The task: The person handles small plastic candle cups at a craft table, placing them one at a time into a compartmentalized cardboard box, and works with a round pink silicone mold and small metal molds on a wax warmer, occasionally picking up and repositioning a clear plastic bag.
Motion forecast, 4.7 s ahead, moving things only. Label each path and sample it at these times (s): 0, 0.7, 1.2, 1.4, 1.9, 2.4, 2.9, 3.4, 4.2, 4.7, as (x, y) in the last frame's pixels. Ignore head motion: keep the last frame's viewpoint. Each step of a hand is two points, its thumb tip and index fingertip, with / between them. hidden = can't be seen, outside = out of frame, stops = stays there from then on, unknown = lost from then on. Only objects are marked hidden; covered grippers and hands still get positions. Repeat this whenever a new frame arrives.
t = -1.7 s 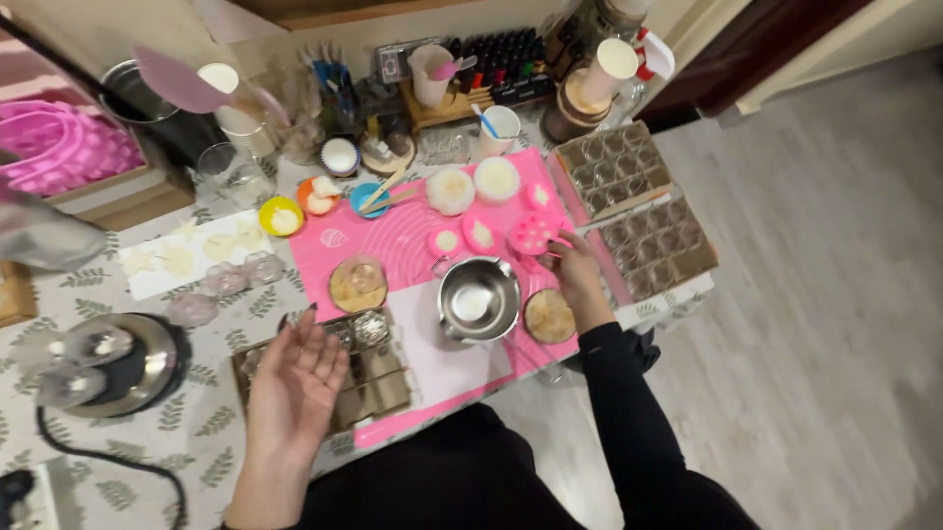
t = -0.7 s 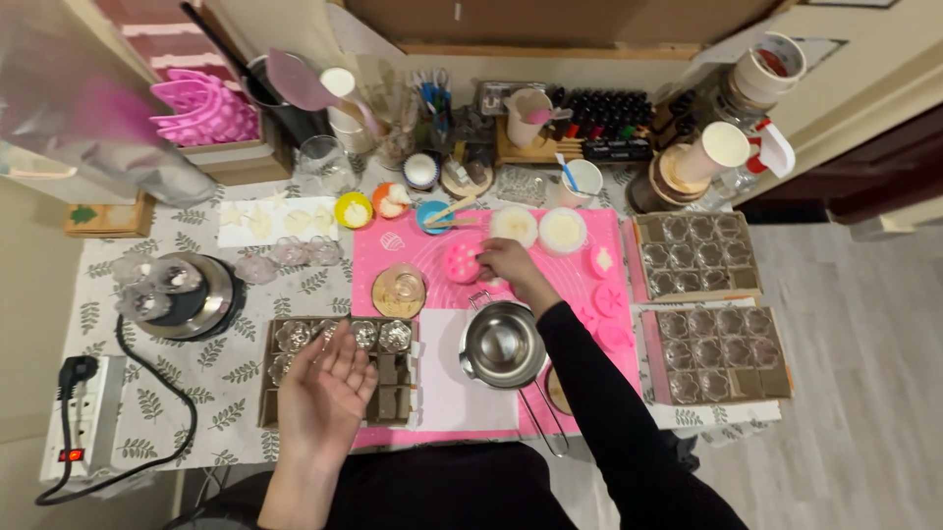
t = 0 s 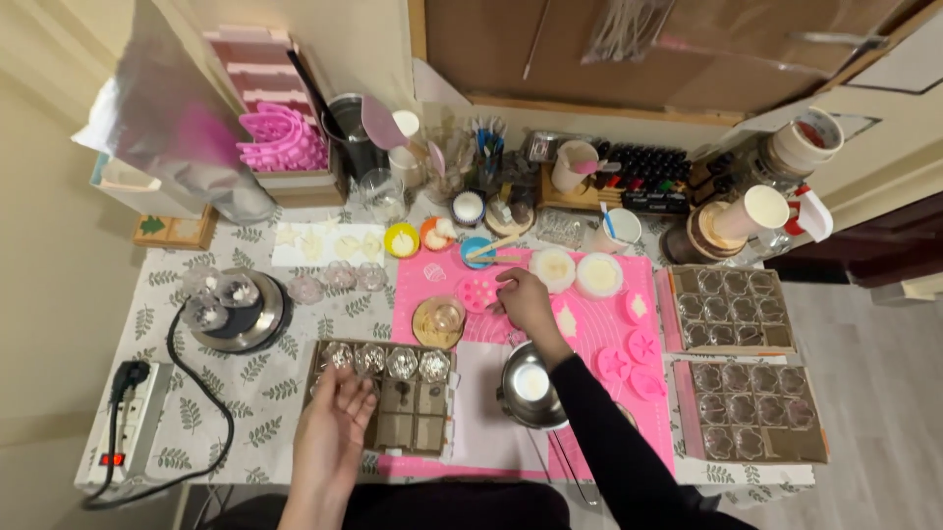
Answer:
clear zip bag of short wicks: hidden outside outside outside outside (427, 164) (346, 318) (378, 357) (420, 353) (460, 347)
left hand: (325, 372)/(348, 369) (301, 325)/(348, 310) (321, 306)/(356, 305) (335, 304)/(368, 302) (360, 299)/(384, 297) (354, 298)/(386, 282) (346, 329)/(353, 298) (395, 364)/(398, 316) (405, 367)/(416, 334) (447, 369)/(447, 330)
right hand: (499, 290)/(497, 277) (486, 262)/(476, 242) (649, 47)/(641, 39) (665, 19)/(648, 20) outside (504, 203)/(494, 195) (424, 302)/(426, 288) (415, 334)/(406, 337) (425, 349)/(417, 350) (453, 353)/(447, 349)

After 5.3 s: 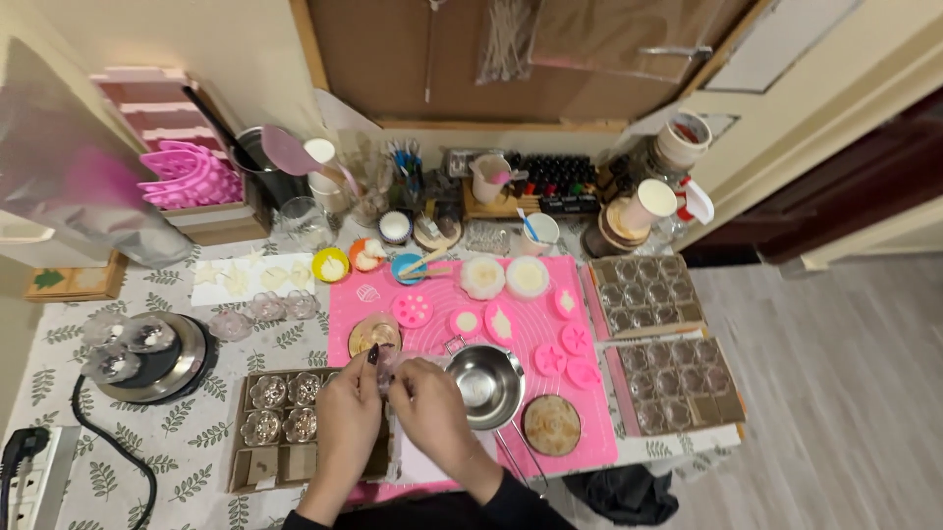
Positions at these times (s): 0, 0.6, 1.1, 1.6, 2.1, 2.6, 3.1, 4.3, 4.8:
clear zip bag of short wicks: (386, 368) (370, 391) (247, 436) (58, 441) (35, 462) (43, 456) (27, 455) (31, 413) outside
left hand: (372, 367)/(378, 362) (391, 423)/(351, 346) (250, 477)/(210, 396) outside outside/(28, 423) outside/(49, 413) outside/(26, 430) outside/(10, 413) outside
right hand: (391, 380)/(400, 383) (384, 377)/(392, 366) (284, 423)/(271, 416) (117, 436)/(75, 417) (41, 471)/(44, 440) (30, 479)/(33, 461) (31, 458)/(30, 442) (45, 421)/(47, 405) (11, 433)/outside

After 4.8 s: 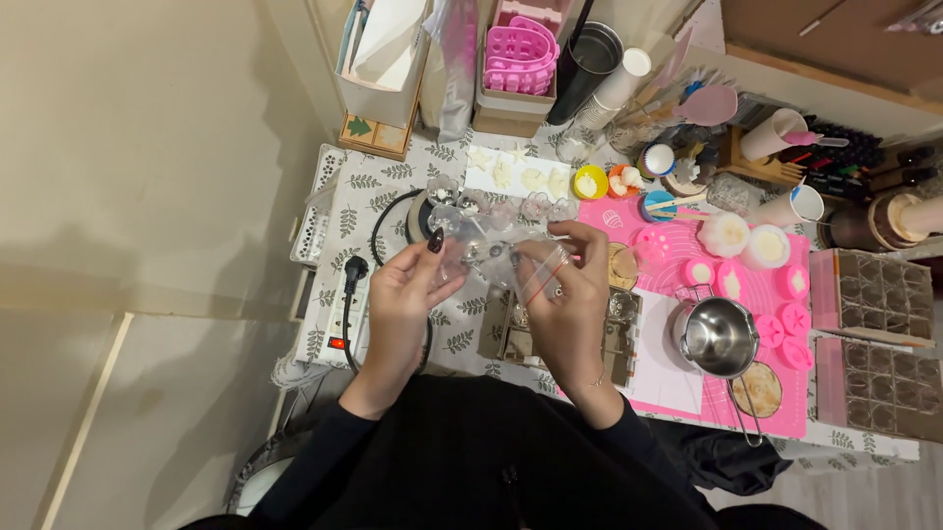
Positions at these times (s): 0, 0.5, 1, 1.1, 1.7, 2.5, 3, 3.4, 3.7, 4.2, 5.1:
clear zip bag of short wicks: (494, 250) (482, 249) (477, 244) (475, 246) (375, 230) (378, 227) (387, 226) stops
short candle wick with metal base: hidden hidden (507, 230) (503, 236) (498, 204) (473, 215) stops
left hand: (432, 250)/(452, 245) (418, 251)/(437, 246) (422, 253)/(449, 252) (424, 257)/(451, 256) (325, 261)/(344, 257) (330, 256)/(349, 249) (335, 254)/(356, 247) stops
right hand: (522, 265)/(523, 248) (530, 267)/(535, 253) (540, 250)/(543, 235) (532, 249)/(534, 232) (519, 201)/(519, 193) (486, 214)/(481, 208) (479, 216)/(482, 210) (484, 211)/(483, 205) (485, 219)/(480, 207) (477, 215)/(479, 208) (478, 212)/(485, 209)

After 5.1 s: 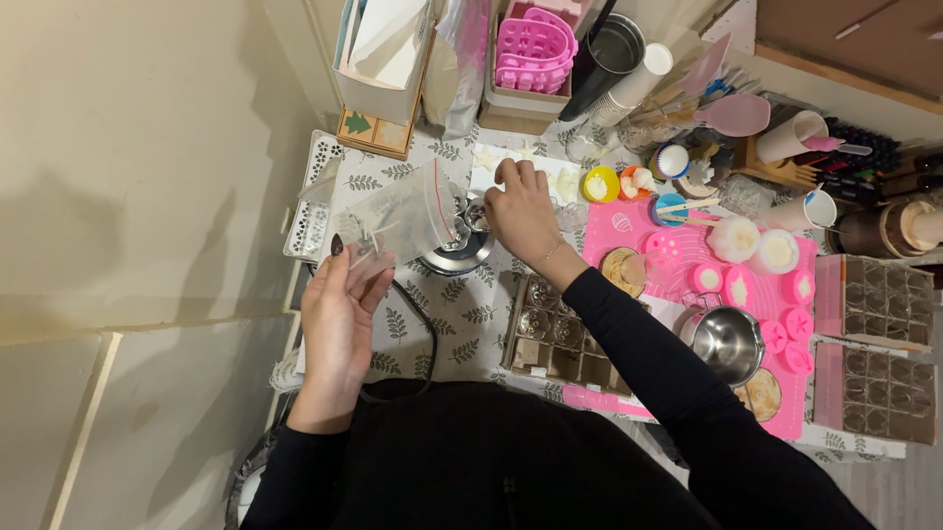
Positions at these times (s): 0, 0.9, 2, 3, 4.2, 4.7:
clear zip bag of short wicks: (399, 222) (453, 230) (452, 245) (487, 269) (538, 330) (474, 270)
short candle wick with metal base: (477, 211) (548, 316) (539, 307) (546, 320) stops
left hand: (339, 252)/(358, 247) (394, 254)/(411, 251) (394, 272)/(413, 271) (427, 273)/(442, 271) (496, 312)/(515, 308) (431, 285)/(449, 277)
right hand: (488, 208)/(495, 204) (556, 325)/(559, 321) (546, 307)/(551, 305) (642, 289)/(636, 275) (550, 346)/(559, 337) (566, 304)/(567, 291)

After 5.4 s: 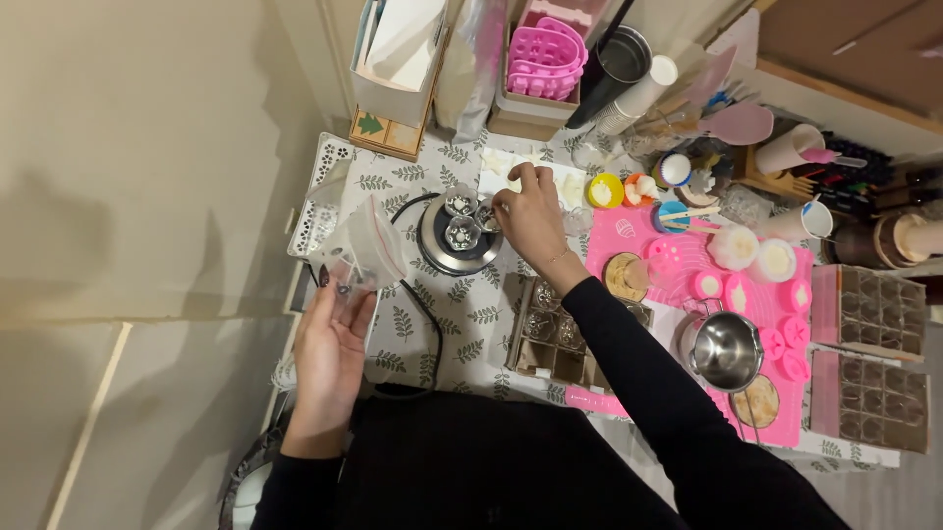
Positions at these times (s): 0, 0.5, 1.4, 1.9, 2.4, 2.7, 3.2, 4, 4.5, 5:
clear zip bag of short wicks: (362, 253) (383, 252) (487, 275) (477, 274) (481, 275) (480, 276) (476, 274) (382, 255) (487, 320) (493, 326)
short candle wick with metal base: (489, 215) (501, 220) (588, 337) (585, 336) (584, 335) (583, 336) (581, 336) (581, 336) hidden hidden
left hand: (324, 288)/(341, 269) (343, 280)/(360, 264) (439, 285)/(454, 280) (428, 289)/(444, 280) (432, 289)/(447, 281) (431, 289)/(446, 282) (429, 282)/(450, 276) (355, 272)/(376, 255) (442, 306)/(457, 291) (453, 314)/(465, 293)
right hand: (498, 209)/(498, 204) (511, 215)/(512, 211) (585, 340)/(588, 336) (584, 339)/(589, 335) (581, 340)/(588, 334) (581, 339)/(587, 334) (637, 332)/(637, 326) (516, 357)/(513, 334) (544, 346)/(534, 325) (549, 349)/(540, 329)

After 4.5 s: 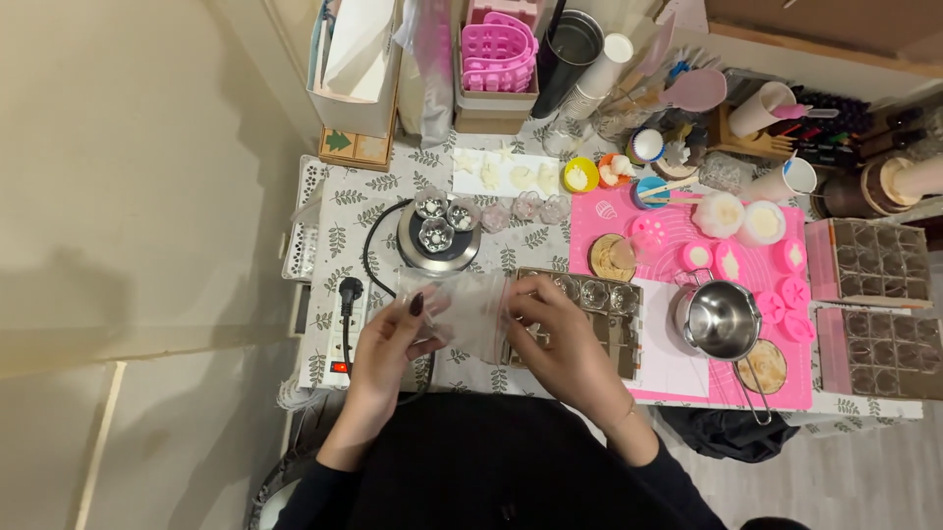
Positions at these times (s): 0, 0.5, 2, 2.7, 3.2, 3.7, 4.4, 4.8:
clear zip bag of short wicks: (457, 312) (463, 317) (487, 324) (475, 317) (442, 271) (349, 215) (354, 218) (376, 250)
short candle wick with metal base: hidden hidden hidden (495, 324) (495, 263) (454, 205) stops
left hand: (413, 303)/(431, 288) (423, 310)/(438, 289) (446, 312)/(466, 309) (422, 306)/(445, 298) (391, 284)/(410, 273) (298, 237)/(319, 226) (307, 232)/(330, 221) (331, 249)/(346, 236)
right hand: (510, 329)/(498, 310) (516, 332)/(506, 313) (498, 331)/(495, 317) (509, 325)/(518, 313) (513, 275)/(509, 258) (469, 208)/(469, 202) stops

